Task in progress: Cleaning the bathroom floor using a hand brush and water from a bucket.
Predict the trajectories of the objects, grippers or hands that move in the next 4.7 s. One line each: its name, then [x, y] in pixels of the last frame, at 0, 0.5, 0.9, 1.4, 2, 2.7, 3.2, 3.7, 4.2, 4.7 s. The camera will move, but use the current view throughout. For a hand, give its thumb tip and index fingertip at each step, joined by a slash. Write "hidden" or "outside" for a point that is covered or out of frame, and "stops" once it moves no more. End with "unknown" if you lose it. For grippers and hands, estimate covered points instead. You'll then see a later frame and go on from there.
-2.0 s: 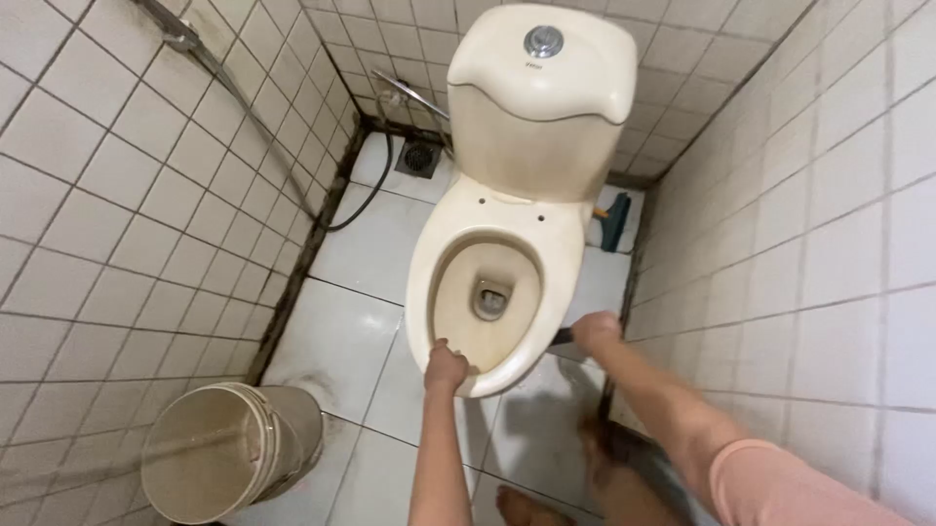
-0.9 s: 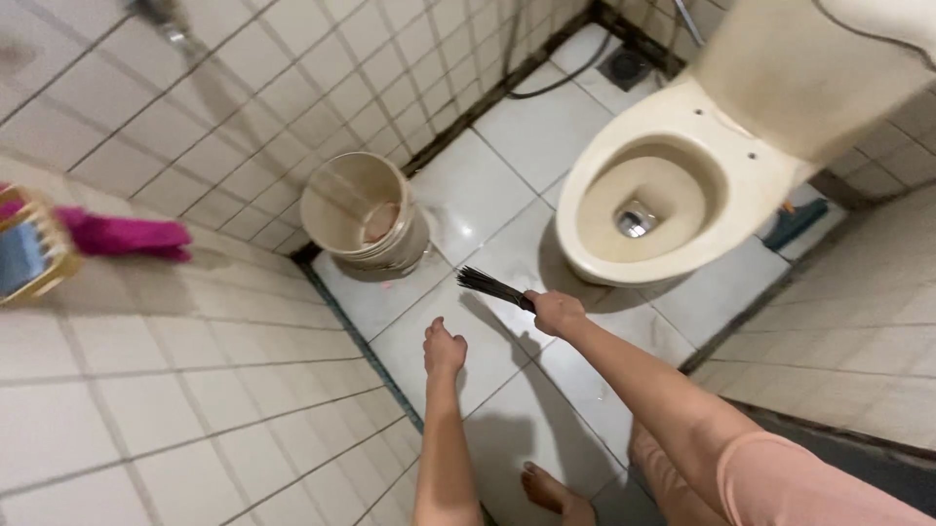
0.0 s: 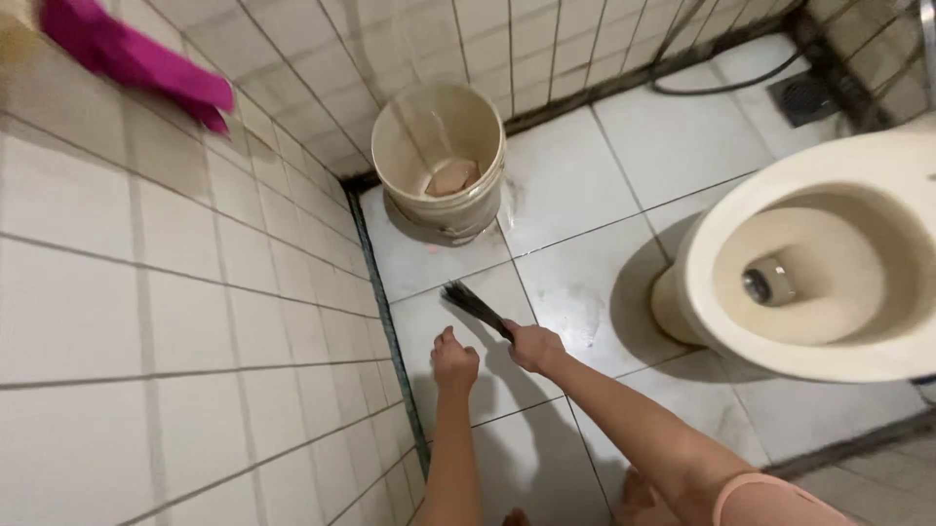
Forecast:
black stiff-bristled hand brush: [484, 313] [440, 296] [454, 298] [504, 313] [526, 310] [473, 332] [462, 351] [467, 327] [475, 317] [494, 311]
left hand: [468, 351]/[448, 328] [445, 333]/[433, 316] [446, 317]/[430, 306] [467, 339]/[455, 329] [475, 340]/[465, 330] [479, 333]/[468, 329] [457, 338]/[437, 333] [455, 339]/[435, 336] [452, 336]/[432, 331] [461, 332]/[441, 323]
right hand: [516, 351]/[506, 327] [474, 322]/[461, 304] [485, 321]/[474, 302] [517, 347]/[516, 323] [540, 351]/[543, 343] [515, 362]/[505, 341] [510, 361]/[508, 352] [501, 353]/[496, 332] [491, 346]/[491, 325] [505, 342]/[506, 322]

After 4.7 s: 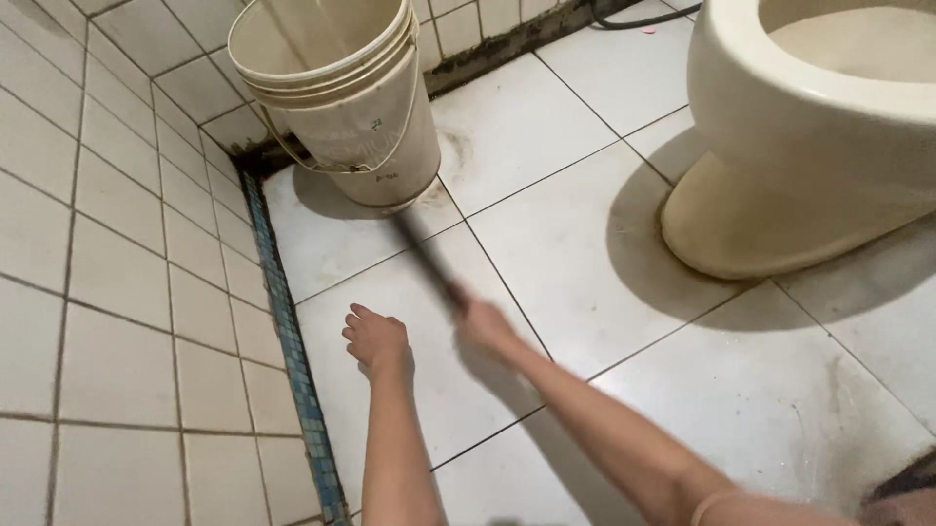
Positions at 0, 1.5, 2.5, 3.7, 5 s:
black stiff-bristled hand brush: [430, 266] [554, 195] [438, 255] [380, 278] [372, 274]
left hand: [386, 320]/[351, 308] [440, 265]/[409, 257] [373, 297]/[346, 294] [365, 317]/[342, 325] [360, 315]/[346, 327]
right hand: [457, 316]/[454, 284] [563, 248]/[568, 240] [472, 312]/[462, 265] [418, 325]/[401, 285] [414, 329]/[402, 298]

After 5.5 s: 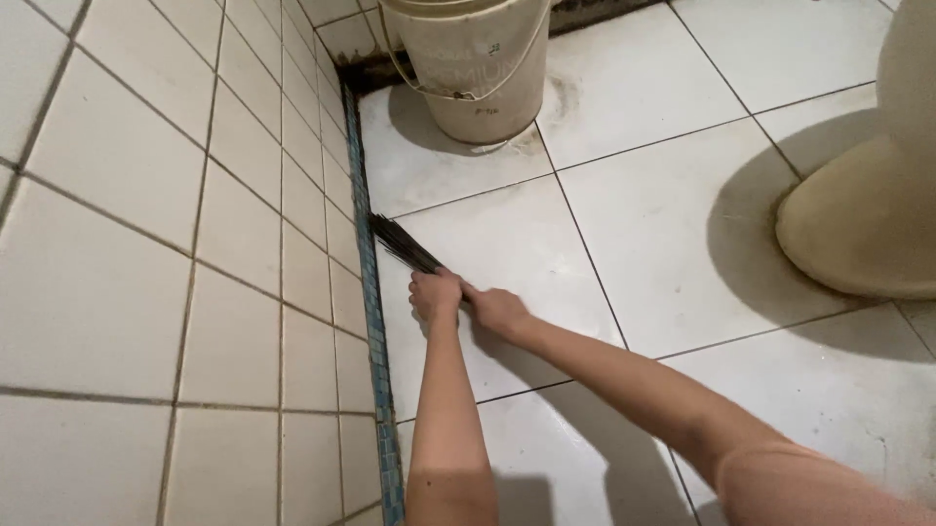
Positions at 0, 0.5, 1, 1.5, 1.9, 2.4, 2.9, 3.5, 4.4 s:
black stiff-bristled hand brush: [420, 259] [407, 219] [411, 244] [409, 228] [419, 200] [419, 185] [435, 260] [437, 273] [498, 261]
left hand: [440, 269]/[419, 278] [428, 269]/[411, 278] [431, 275]/[404, 279] [431, 276]/[407, 274] [422, 275]/[397, 281] [414, 266]/[390, 271] [424, 274]/[397, 277] [416, 287]/[393, 281] [457, 300]/[436, 288]
right hand: [469, 304]/[454, 278] [456, 274]/[441, 230] [441, 279]/[440, 251] [437, 274]/[437, 228] [449, 253]/[438, 215] [443, 219]/[438, 185] [495, 296]/[472, 266] [485, 322]/[462, 284] [542, 321]/[529, 287]

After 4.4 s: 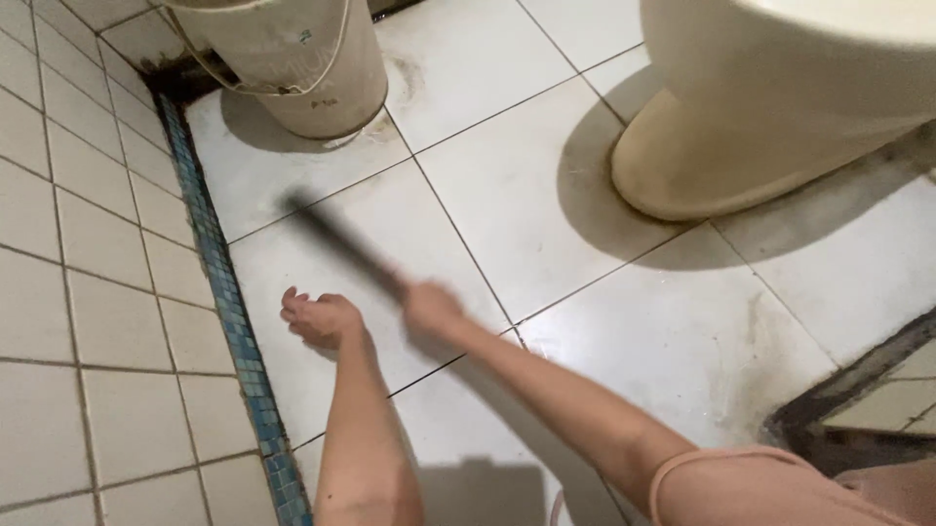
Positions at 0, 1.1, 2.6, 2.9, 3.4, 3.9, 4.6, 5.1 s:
black stiff-bristled hand brush: [354, 253] [317, 330] [319, 281] [318, 299] [390, 255] [366, 257] [343, 259] [335, 279]
left hand: [322, 301]/[296, 293] [308, 385]/[274, 386] [273, 385]/[242, 372] [273, 381]/[244, 371] [271, 374]/[240, 364] [282, 353]/[253, 338] [278, 347]/[247, 341] [265, 385]/[235, 381]
right hand: [411, 303]/[393, 272] [371, 364]/[345, 328] [343, 327]/[335, 297] [363, 344]/[346, 304] [408, 310]/[400, 266] [393, 305]/[382, 264] [370, 295]/[372, 288] [358, 318]/[347, 280]

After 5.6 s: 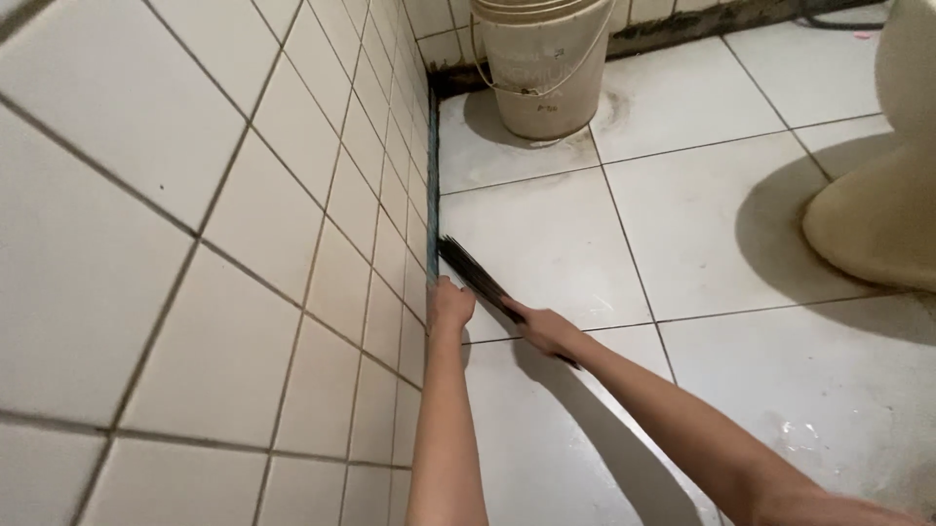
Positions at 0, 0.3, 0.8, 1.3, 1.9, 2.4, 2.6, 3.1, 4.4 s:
black stiff-bristled hand brush: [483, 282] [549, 246] [527, 248] [566, 235] [545, 235] [582, 220] [498, 250] [487, 264] [483, 273]
left hand: [462, 287]/[443, 279] [466, 295]/[451, 289] [485, 295]/[465, 290] [482, 298]/[462, 293] [520, 274]/[500, 270] [518, 264]/[498, 258] [525, 263]/[509, 257] [522, 259]/[504, 257] [499, 283]/[485, 287]
right hand: [519, 321]/[502, 289] [566, 296]/[560, 261] [534, 292]/[534, 265] [567, 283]/[573, 280] [558, 271]/[564, 270] [586, 257]/[594, 254] [555, 294]/[555, 288] [537, 324]/[534, 302] [526, 323]/[526, 312]

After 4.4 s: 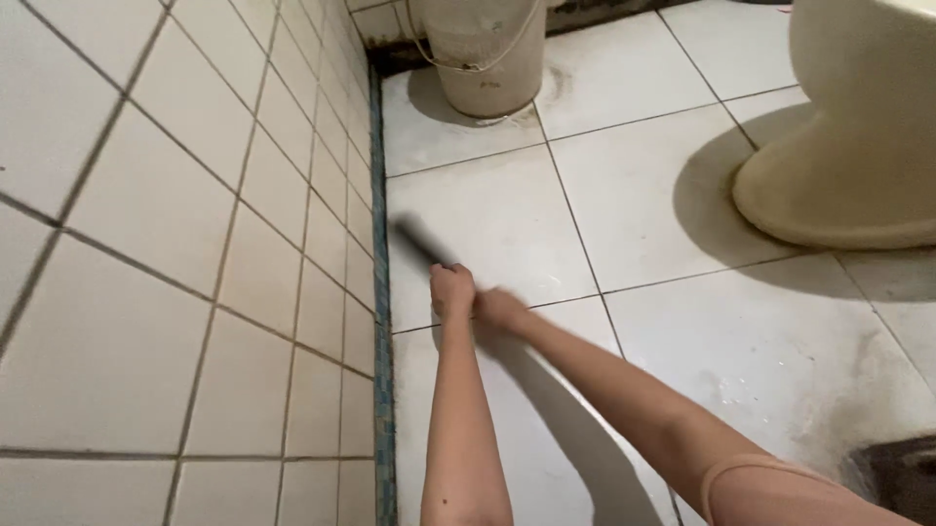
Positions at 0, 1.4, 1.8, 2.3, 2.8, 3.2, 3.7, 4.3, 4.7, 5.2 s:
black stiff-bristled hand brush: [436, 257] [513, 270] [588, 234] [589, 191] [557, 138] [431, 238] [445, 281] [480, 297] [571, 259] [632, 223]
left hand: [451, 265]/[438, 270] [502, 271]/[495, 283] [469, 274]/[463, 284] [453, 238]/[438, 241] [462, 199]/[454, 196] [417, 271]/[419, 269] [438, 261]/[432, 266] [445, 249]/[442, 261] [457, 253]/[452, 265] [464, 262]/[461, 271]
right hand: [481, 305]/[482, 295] [543, 363]/[547, 324] [562, 290]/[572, 273] [550, 258]/[547, 228] [550, 200]/[555, 155] [465, 281]/[462, 249] [488, 316]/[484, 310] [541, 316]/[532, 313] [598, 302]/[602, 300] [640, 262]/[639, 240]

